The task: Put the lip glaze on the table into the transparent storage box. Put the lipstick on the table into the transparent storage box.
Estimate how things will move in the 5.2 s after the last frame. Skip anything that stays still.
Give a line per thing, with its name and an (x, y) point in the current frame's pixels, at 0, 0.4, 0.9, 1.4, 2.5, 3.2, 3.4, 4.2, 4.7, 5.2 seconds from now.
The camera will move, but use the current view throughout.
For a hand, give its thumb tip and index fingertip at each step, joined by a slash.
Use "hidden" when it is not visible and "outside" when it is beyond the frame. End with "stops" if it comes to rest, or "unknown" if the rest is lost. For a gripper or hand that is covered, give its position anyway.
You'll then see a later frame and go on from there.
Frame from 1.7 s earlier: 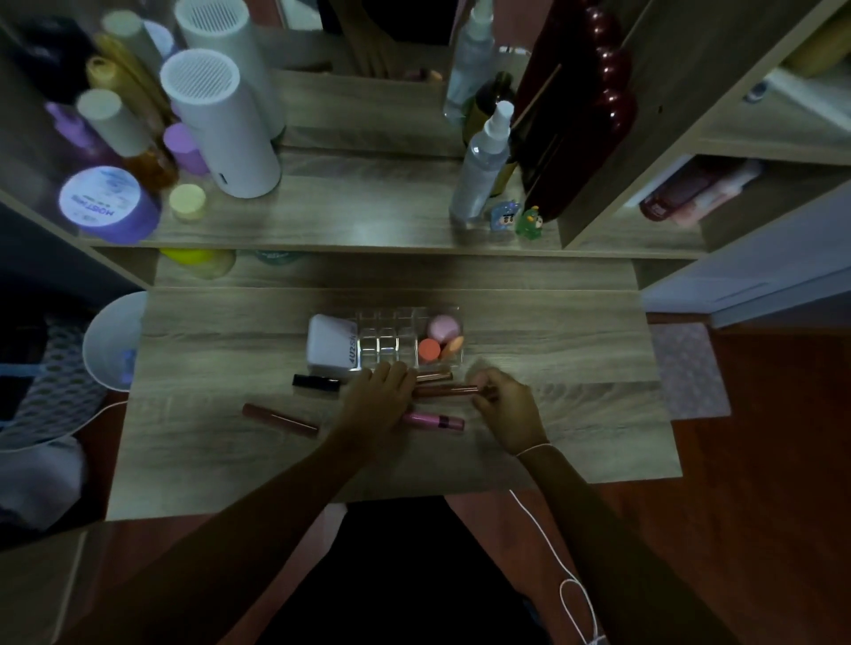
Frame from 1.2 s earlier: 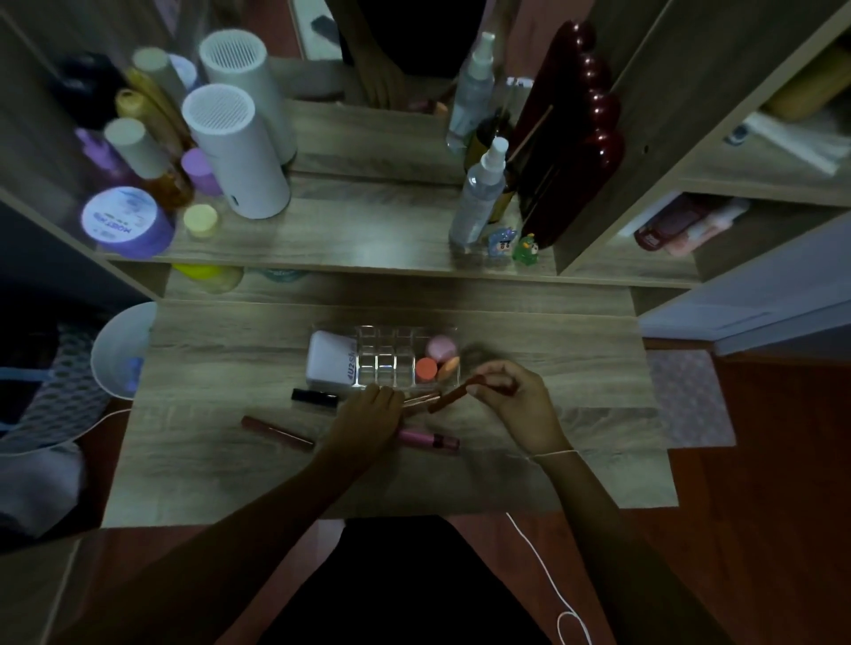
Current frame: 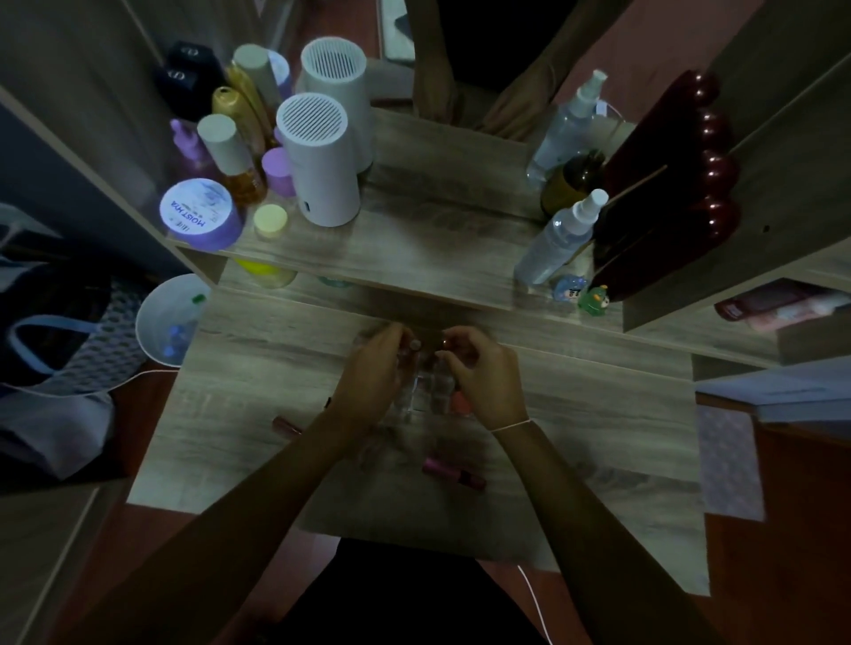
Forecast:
reddish-brown lip glaze tube: (444, 347) (438, 350) (435, 355) stops
pink lipstick tube: (453, 473) (453, 473) (453, 473) (453, 473) hidden (448, 465) (443, 456) (468, 401) (469, 368) (458, 362)
brown lipstick tube: (291, 430) (291, 430) (291, 430) (291, 430) (319, 458) (335, 439) (340, 434) (372, 383) (371, 382) (382, 398)
left hand: (415, 356)/(414, 347) (408, 366)/(410, 339) (406, 364)/(402, 345) (406, 374)/(405, 342) (298, 461)/(296, 440) (307, 469)/(314, 454) (306, 475)/(309, 460) (378, 387)/(395, 367) (383, 381)/(392, 348) (392, 398)/(400, 368)
right hand: (441, 354)/(444, 334) (435, 358)/(433, 337) (433, 365)/(433, 343) (441, 368)/(443, 348) (409, 452)/(406, 440) (462, 489)/(456, 468) (450, 479)/(453, 463) (456, 399)/(466, 401) (463, 371)/(471, 364) (447, 369)/(452, 361)

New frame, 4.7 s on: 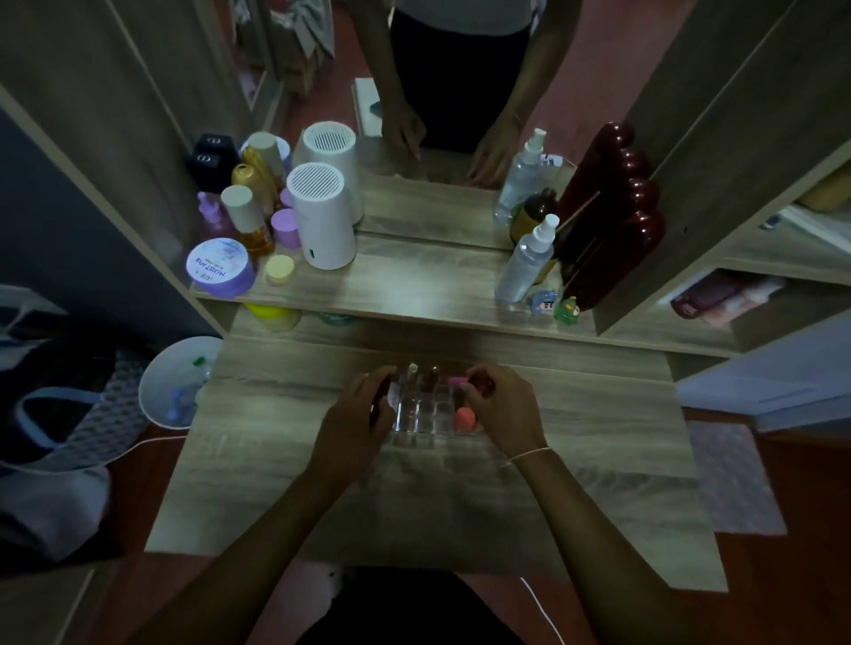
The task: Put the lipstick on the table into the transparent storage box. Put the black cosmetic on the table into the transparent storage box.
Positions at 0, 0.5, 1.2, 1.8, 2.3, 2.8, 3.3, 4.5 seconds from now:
pink lipstick tube: (465, 382) (455, 379) (450, 382) stops
brown lipstick tube: (378, 403) (388, 420) (399, 428) (396, 402) (400, 391) stops
black cosmetic tube: (349, 443) (349, 443) (349, 443) (349, 443) (349, 443) (349, 443) (349, 443) (412, 464)
left hand: (388, 398)/(394, 367) (397, 417)/(403, 388) (402, 435)/(401, 413) (413, 402)/(404, 397) (413, 404)/(404, 396) (407, 404)/(393, 382) (325, 422)/(322, 403) (355, 485)/(355, 454)
right hand: (460, 385)/(466, 378) (446, 386)/(449, 379) (452, 395)/(455, 381) (453, 398)/(457, 380) (455, 397)/(459, 379) (458, 399)/(463, 380) (393, 452)/(391, 441) (403, 471)/(413, 463)

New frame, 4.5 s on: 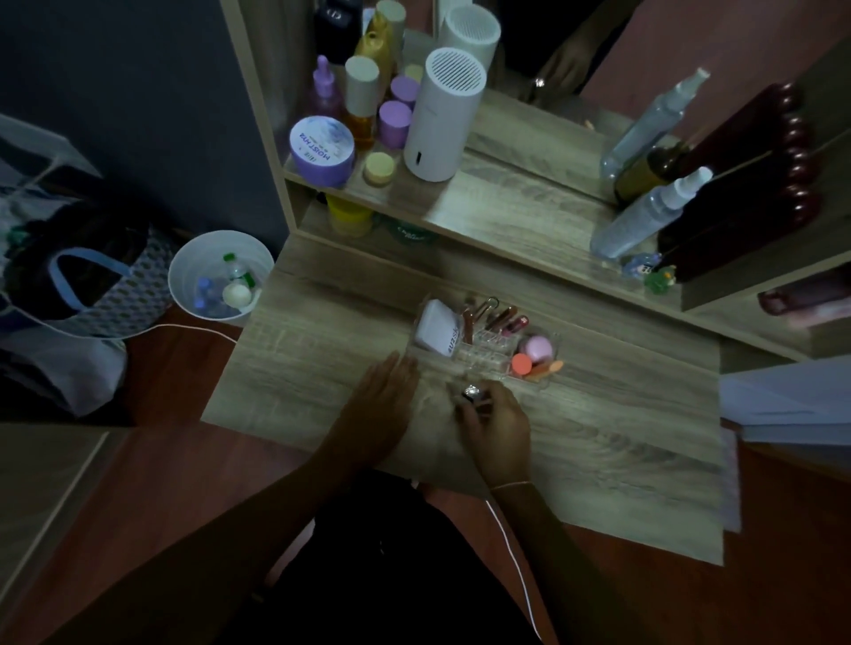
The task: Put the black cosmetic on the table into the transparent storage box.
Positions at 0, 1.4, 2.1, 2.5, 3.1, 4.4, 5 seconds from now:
brown lipstick tube: (468, 327) (468, 327) (468, 327) (468, 327) (464, 317) (481, 328) (505, 329)
black cosmetic tube: (475, 395) (508, 334) (500, 338) (502, 335) (510, 336) stops
left hand: (411, 403)/(411, 375) (461, 435)/(457, 376) (457, 432)/(459, 374) (453, 410)/(462, 373) (479, 322)/(463, 312) (478, 342)/(477, 322) (434, 397)/(411, 349)
right hand: (462, 400)/(473, 394) (491, 343)/(499, 331) (491, 347)/(493, 335) (497, 351)/(505, 334) (478, 375)/(495, 341) (476, 380)/(501, 338) (515, 423)/(540, 398)

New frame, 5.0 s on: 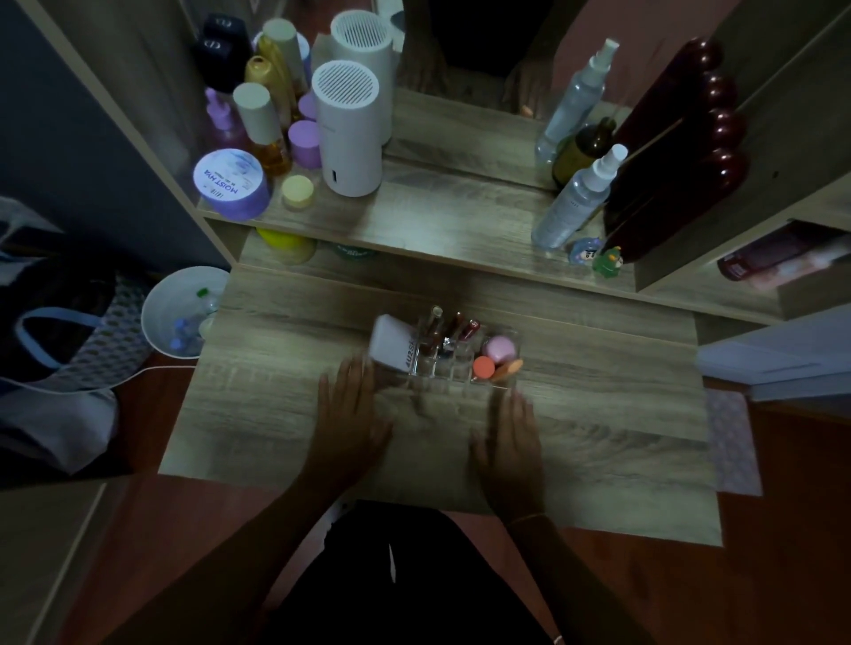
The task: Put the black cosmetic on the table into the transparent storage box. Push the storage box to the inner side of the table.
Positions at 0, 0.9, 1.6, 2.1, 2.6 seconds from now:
transparent storage box: (445, 352) (463, 353) (538, 360) (599, 368) (607, 357)
left hand: (393, 416)/(367, 369) (421, 412)/(390, 374) (495, 422)/(477, 369) (554, 435)/(540, 379) (570, 426)/(553, 371)
right hand: (481, 431)/(506, 400) (491, 421)/(523, 391) (566, 424)/(598, 406) (630, 422)/(664, 406) (640, 410)/(678, 391)

